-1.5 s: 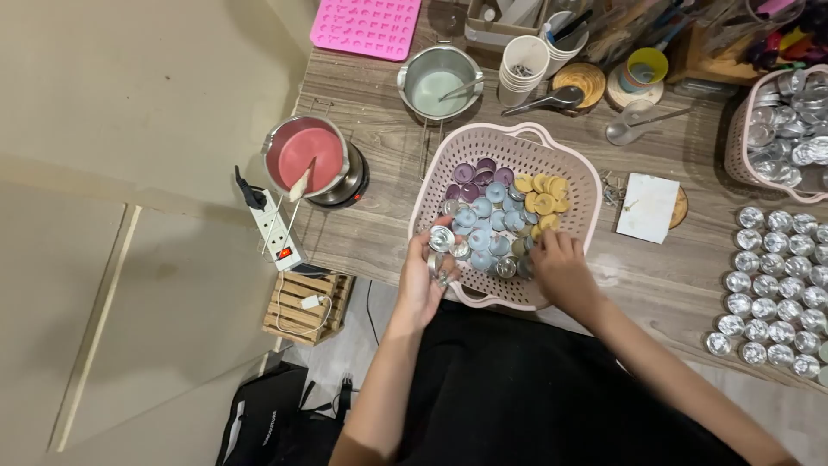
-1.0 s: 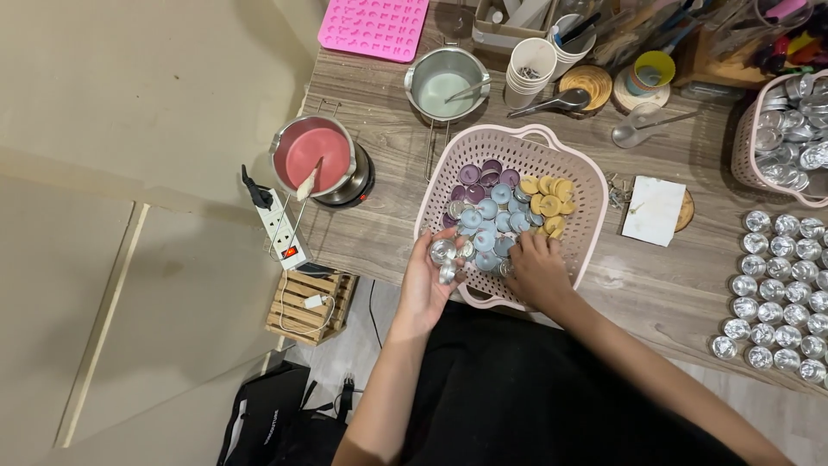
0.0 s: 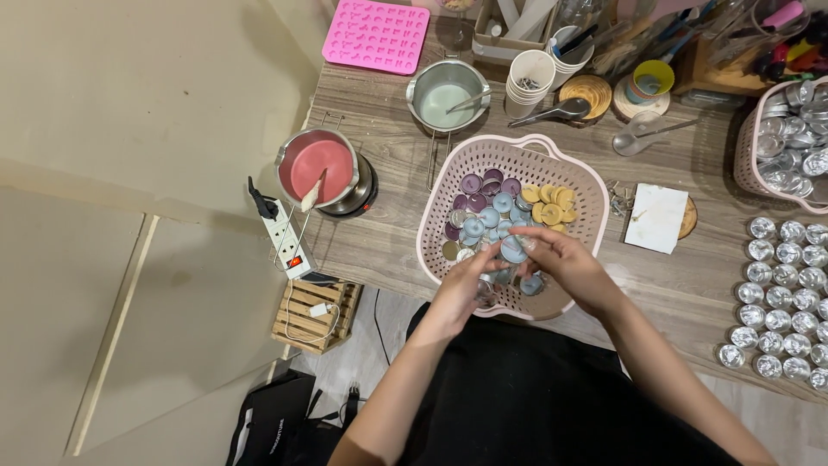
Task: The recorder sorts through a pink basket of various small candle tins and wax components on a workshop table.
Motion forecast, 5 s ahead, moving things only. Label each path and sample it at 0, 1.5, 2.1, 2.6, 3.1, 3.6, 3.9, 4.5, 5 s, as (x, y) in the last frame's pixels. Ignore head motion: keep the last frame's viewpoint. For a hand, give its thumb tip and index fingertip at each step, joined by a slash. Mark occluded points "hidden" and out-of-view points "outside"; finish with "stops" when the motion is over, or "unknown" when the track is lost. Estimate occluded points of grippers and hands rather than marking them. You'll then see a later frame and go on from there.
bunch of empty silver tins: (483, 293) (484, 279) (480, 275) (480, 275) (481, 275) hidden hidden hidden (490, 268)
silver tealight tin: (514, 249) (501, 244) (497, 241) (496, 242) (500, 240) (504, 242) (503, 245) (507, 244) (529, 245)
left hand: (486, 245)/(504, 247) (484, 244)/(506, 249) (486, 243)/(499, 233) (491, 244)/(494, 224) (495, 248)/(496, 225) (498, 258)/(501, 221) (494, 257)/(499, 223) (504, 259)/(504, 222) (519, 259)/(494, 208)
right hand: (528, 250)/(511, 233) (518, 245)/(505, 228) (514, 271)/(508, 248) (512, 273)/(507, 248) (513, 275)/(508, 247) (526, 269)/(523, 229) (526, 270)/(516, 252) (530, 262)/(516, 251) (547, 228)/(512, 231)

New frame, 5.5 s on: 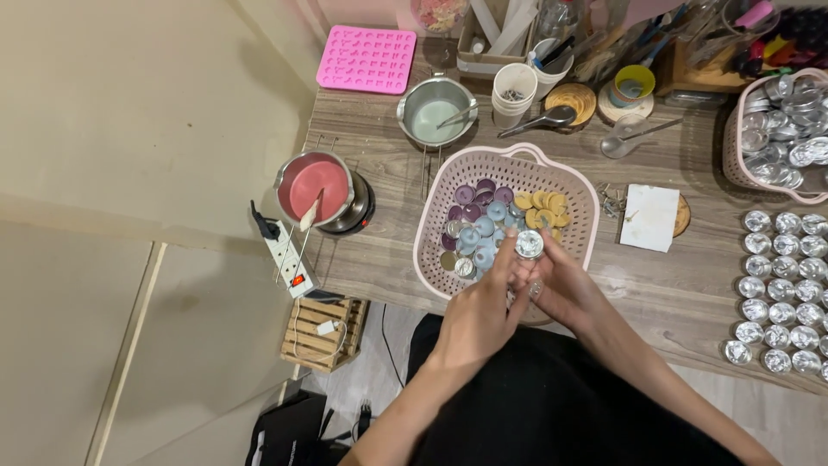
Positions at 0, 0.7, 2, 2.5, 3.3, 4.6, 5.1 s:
bunch of empty silver tins: (483, 280) (485, 286) (479, 293) (475, 294) (478, 293) (485, 293) (500, 304)
silver tealight tin: (528, 243) (526, 264) (506, 253) (506, 253) (509, 253) (516, 244) (528, 257)
left hand: (527, 294)/(505, 232) (523, 279)/(523, 240) (485, 250)/(506, 273) (485, 249)/(509, 270) (488, 245)/(508, 263) (498, 248)/(522, 240) (519, 263)/(542, 254)
right hand: (546, 230)/(510, 242) (536, 238)/(513, 264) (524, 272)/(513, 243) (527, 268)/(514, 244) (528, 270)/(512, 245) (539, 253)/(543, 219) (542, 279)/(545, 263)

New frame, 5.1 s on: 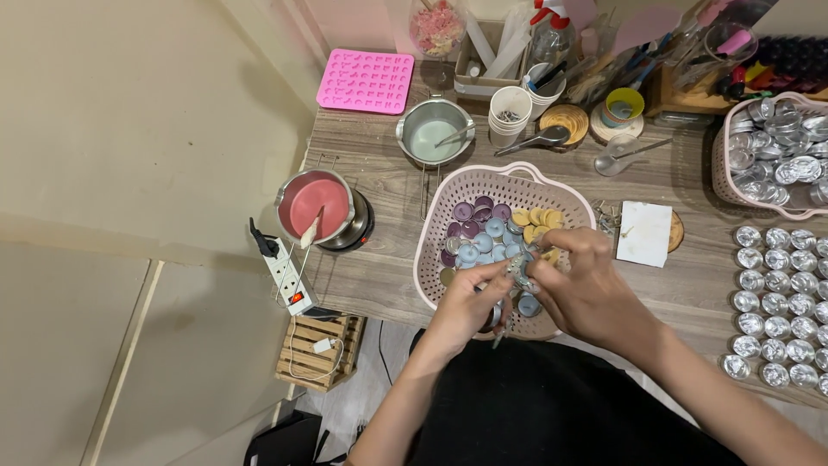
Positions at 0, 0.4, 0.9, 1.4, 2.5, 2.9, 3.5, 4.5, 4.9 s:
bunch of empty silver tins: (493, 315) (492, 315) (495, 316) (488, 318) (460, 306) (446, 313) (516, 281) hidden hidden
silver tealight tin: (520, 268) (523, 269) (526, 265) (515, 261) (482, 246) (469, 251) (551, 232) hidden hidden
grey-green wax disc: hidden hidden hidden (528, 263) (532, 254) (516, 279) hidden hidden hidden
small metal prying tool: hidden hidden hidden hidden hidden hidden (583, 246) (682, 259) (716, 264)
left hand: (511, 274)/(533, 265) (515, 276)/(535, 271) (520, 272)/(537, 262) (512, 272)/(524, 248) (471, 258)/(485, 229) (459, 264)/(472, 239) (544, 235)/(551, 225) outside (684, 135)/(677, 161)
right hand: (534, 289)/(536, 274) (537, 283)/(541, 279) (539, 276)/(547, 276) (541, 269)/(550, 268) (542, 260)/(542, 260) (524, 282)/(533, 279) (615, 253)/(596, 236) (779, 283)/(731, 285) (727, 250)/(710, 272)

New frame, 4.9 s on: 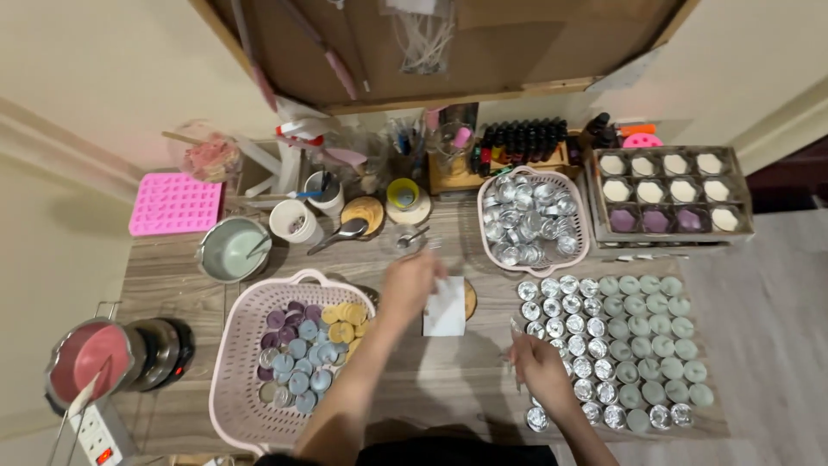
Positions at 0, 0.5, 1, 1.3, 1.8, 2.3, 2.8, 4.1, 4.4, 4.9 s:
small metal prying tool: (516, 352) (414, 363) hidden hidden hidden hidden hidden hidden hidden hidden
silver tealight tin: hidden hidden hidden hidden hidden (352, 388) (287, 395) (291, 393) (290, 393) (289, 400)
left hand: (432, 254)/(441, 273) (264, 368)/(256, 346) (259, 386)/(250, 353) (242, 405)/(240, 372) (240, 416)/(239, 383) (238, 419)/(243, 386) (271, 416)/(292, 384) (278, 406)/(298, 395) (273, 406)/(289, 396) (275, 398)/(293, 409)
right hand: (520, 338)/(514, 360) (418, 354)/(425, 369) (342, 393)/(350, 383) (342, 407)/(346, 377) (341, 401)/(351, 392) (346, 397)/(353, 379) (296, 394)/(291, 395) (296, 398)/(310, 370) (298, 399)/(300, 370) (301, 401)/(313, 367)

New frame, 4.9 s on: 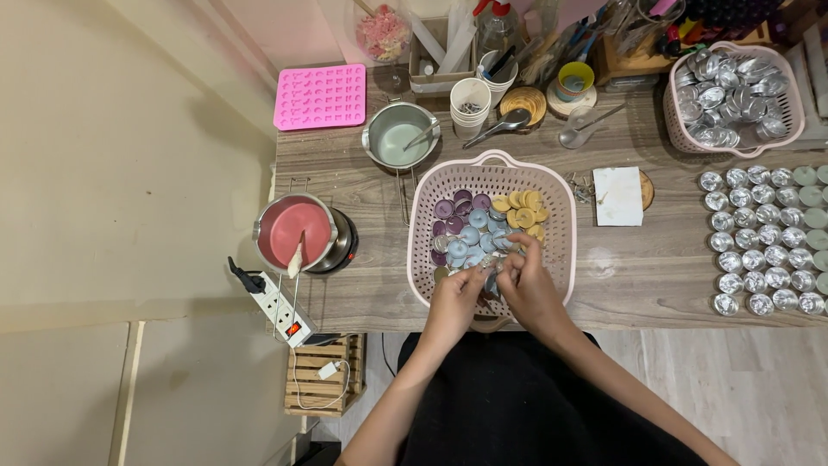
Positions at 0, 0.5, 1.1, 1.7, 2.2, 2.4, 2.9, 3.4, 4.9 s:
silver tealight tin: (492, 272) (493, 271) (488, 263) (493, 258) (494, 263) (494, 263) (494, 260) (495, 262) (414, 262)
left hand: (485, 268)/(496, 280) (484, 266)/(499, 267) (479, 259)/(492, 248) (492, 268)/(496, 245) (489, 275)/(493, 252) (490, 273)/(495, 251) (487, 262)/(498, 248) (485, 260)/(492, 234) (396, 257)/(418, 240)
right hand: (502, 273)/(510, 241) (508, 267)/(526, 234) (504, 269)/(528, 242) (506, 256)/(502, 272) (503, 262)/(505, 262) (503, 263)/(509, 261) (508, 265)/(515, 262) (510, 258)/(513, 261) (496, 258)/(507, 259)

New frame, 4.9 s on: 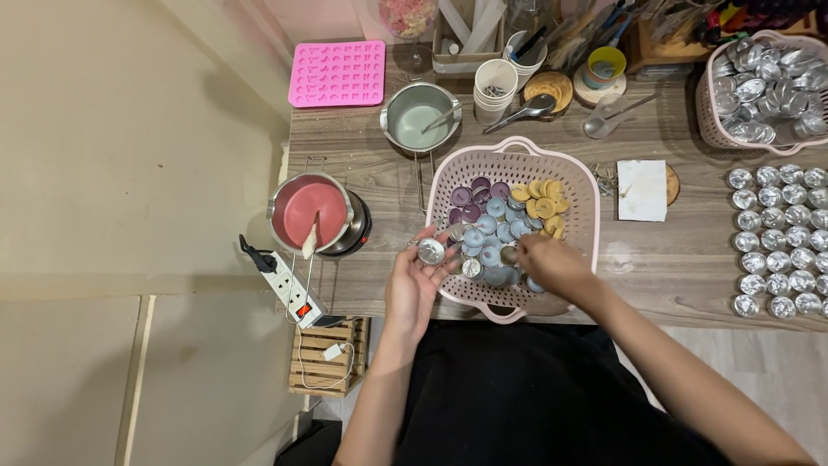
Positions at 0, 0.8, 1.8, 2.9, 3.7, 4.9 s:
silver tealight tin: (431, 251) (425, 270) hidden hidden hidden hidden
silver tealight tin: hidden (511, 270) (532, 251) (526, 240) (436, 134) (413, 104)
left hand: (412, 245)/(435, 229) (411, 248)/(434, 249) (491, 265)/(498, 260) (528, 257)/(521, 236) (431, 142)/(432, 130) (380, 101)/(374, 92)
right hand: (514, 250)/(525, 252) (513, 266)/(519, 268) (549, 230)/(528, 227) (544, 234)/(525, 229) (449, 124)/(438, 125) (421, 93)/(418, 94)

